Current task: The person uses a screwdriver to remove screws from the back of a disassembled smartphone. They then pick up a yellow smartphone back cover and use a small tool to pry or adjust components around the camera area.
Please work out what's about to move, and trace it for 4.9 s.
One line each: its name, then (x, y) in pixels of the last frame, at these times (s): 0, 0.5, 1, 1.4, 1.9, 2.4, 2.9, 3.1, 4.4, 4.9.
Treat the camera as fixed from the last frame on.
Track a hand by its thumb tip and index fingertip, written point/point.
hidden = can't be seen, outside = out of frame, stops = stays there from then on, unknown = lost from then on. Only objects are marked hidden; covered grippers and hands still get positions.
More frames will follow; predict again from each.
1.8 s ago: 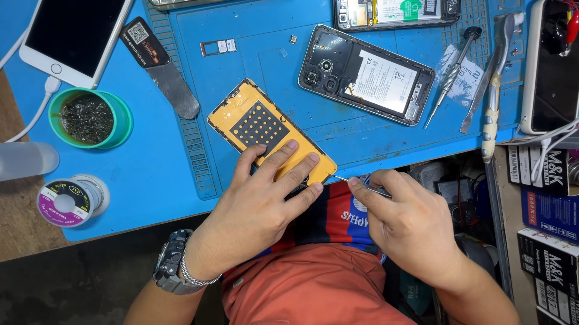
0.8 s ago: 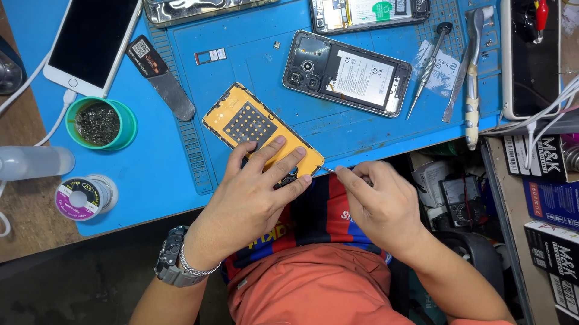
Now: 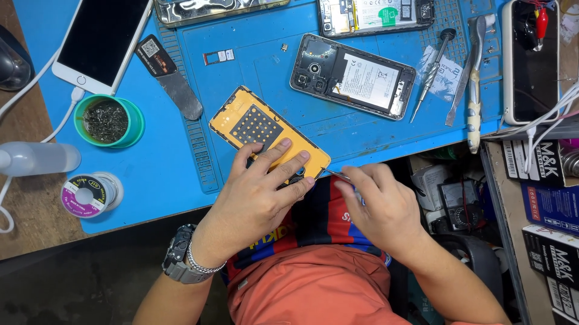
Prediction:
right hand: (340, 182)/(346, 167) (352, 178)/(348, 174) (352, 174)/(348, 169) (360, 174)/(347, 168) (353, 177)/(348, 165) (357, 179)/(355, 170) (352, 181)/(353, 171) (362, 178)/(353, 175) (358, 185)/(344, 174) (362, 187)/(344, 173)

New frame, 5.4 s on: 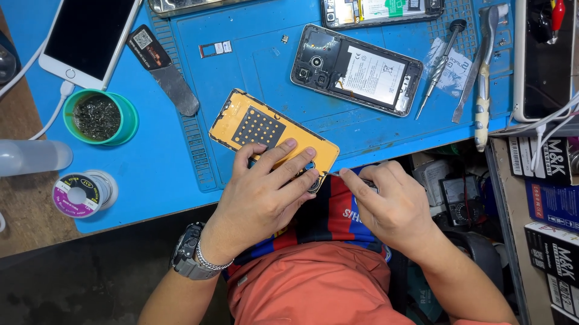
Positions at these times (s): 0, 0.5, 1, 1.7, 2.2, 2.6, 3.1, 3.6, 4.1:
yellow smartphone back cover: (274, 140) (274, 139) (274, 140) (276, 142) (281, 148) (282, 150) (282, 150) (285, 154) (285, 159)
thin metal pry tool: (344, 177) (344, 177) (346, 181) (347, 178) (352, 174) (357, 173) stops
left hand: (309, 191)/(314, 174) (308, 191)/(314, 174) (310, 190)/(316, 175) (320, 190)/(318, 172) (334, 182)/(329, 172) (338, 188)/(327, 173) (336, 187)/(326, 176) (331, 188)/(333, 177) (332, 186)/(334, 177)
right hand: (362, 180)/(343, 171) (360, 182)/(348, 174) (340, 187)/(346, 169) (364, 180)/(350, 172) (373, 178)/(357, 168) (370, 173)/(361, 169) (363, 182)/(363, 172) (371, 185)/(361, 181) (375, 182)/(362, 177)

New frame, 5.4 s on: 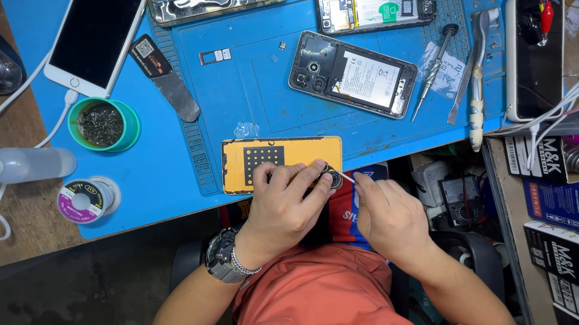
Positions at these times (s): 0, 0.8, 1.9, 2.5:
left hand: (329, 190)/(330, 179) (331, 191)/(328, 179) (330, 190)/(315, 190) (331, 190)/(312, 194)

